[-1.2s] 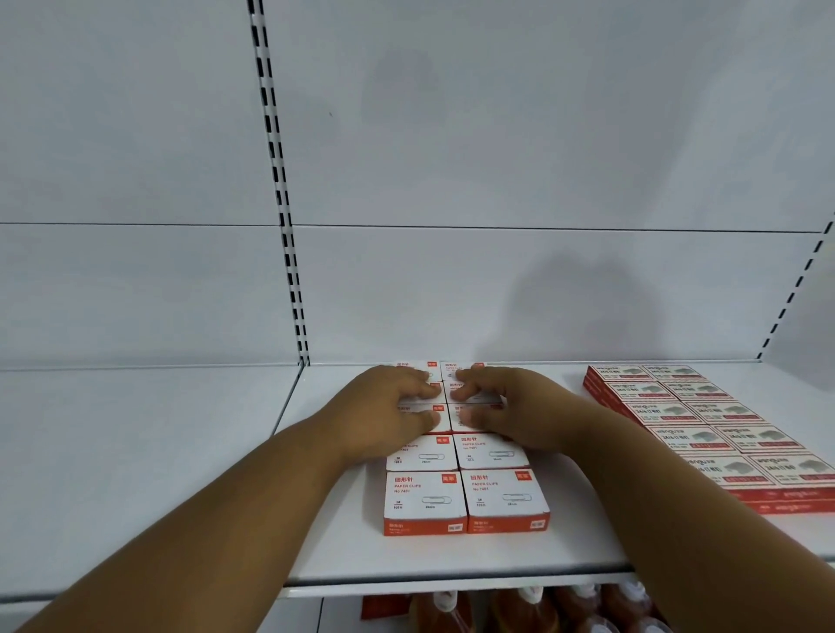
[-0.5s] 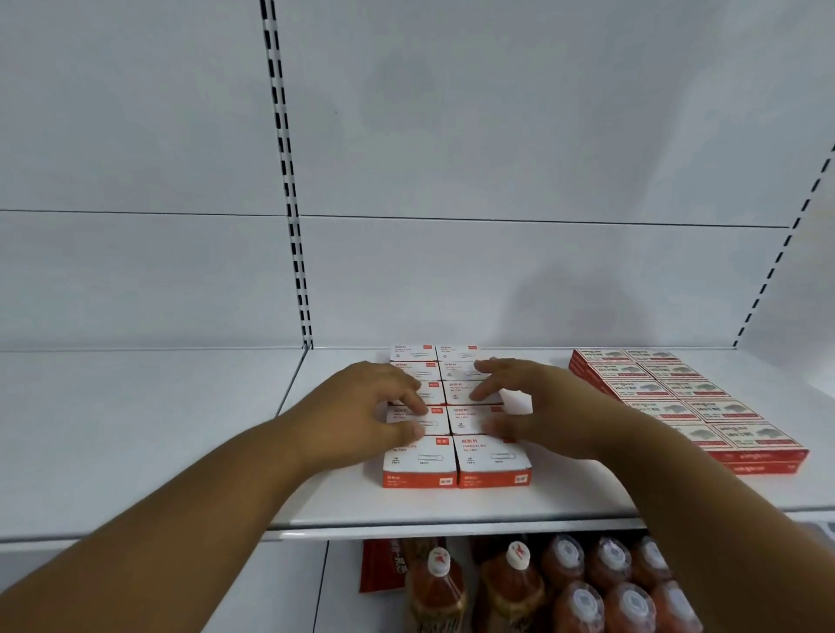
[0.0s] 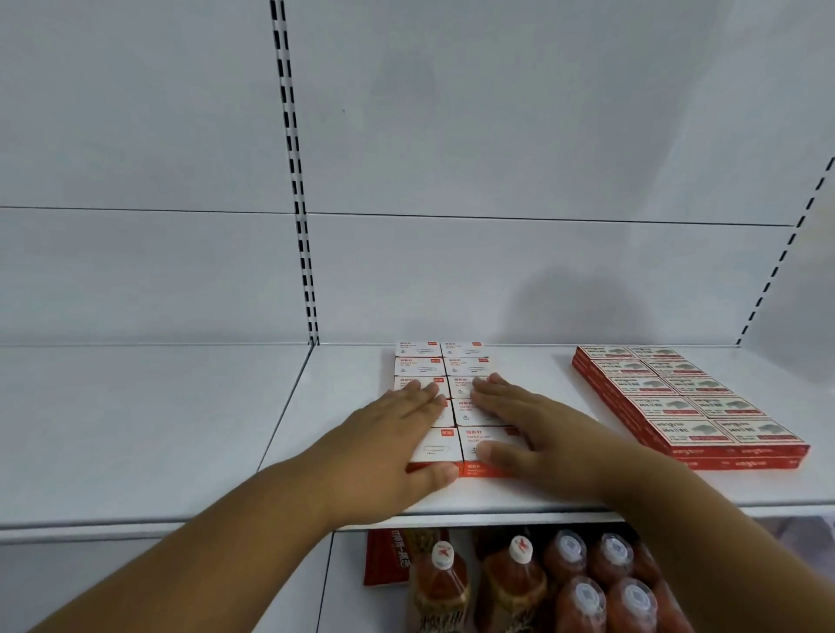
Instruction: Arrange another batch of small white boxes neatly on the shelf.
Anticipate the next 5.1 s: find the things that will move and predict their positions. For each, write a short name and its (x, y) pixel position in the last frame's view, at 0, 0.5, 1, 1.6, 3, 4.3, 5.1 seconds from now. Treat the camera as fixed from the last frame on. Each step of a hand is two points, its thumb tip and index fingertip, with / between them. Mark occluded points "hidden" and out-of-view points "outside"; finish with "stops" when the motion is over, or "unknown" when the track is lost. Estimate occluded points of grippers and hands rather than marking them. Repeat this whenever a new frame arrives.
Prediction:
left hand: (461, 462)/(452, 379) (462, 462)/(450, 380) (471, 443)/(447, 368) (396, 320)/(414, 330) (381, 295)/(387, 316) (406, 310)/(403, 308) (464, 462)/(469, 433)
right hand: (473, 448)/(468, 381) (480, 439)/(466, 385) (493, 402)/(470, 373) (509, 312)/(481, 336) (499, 289)/(487, 316) (488, 308)/(478, 323) (485, 460)/(486, 440)

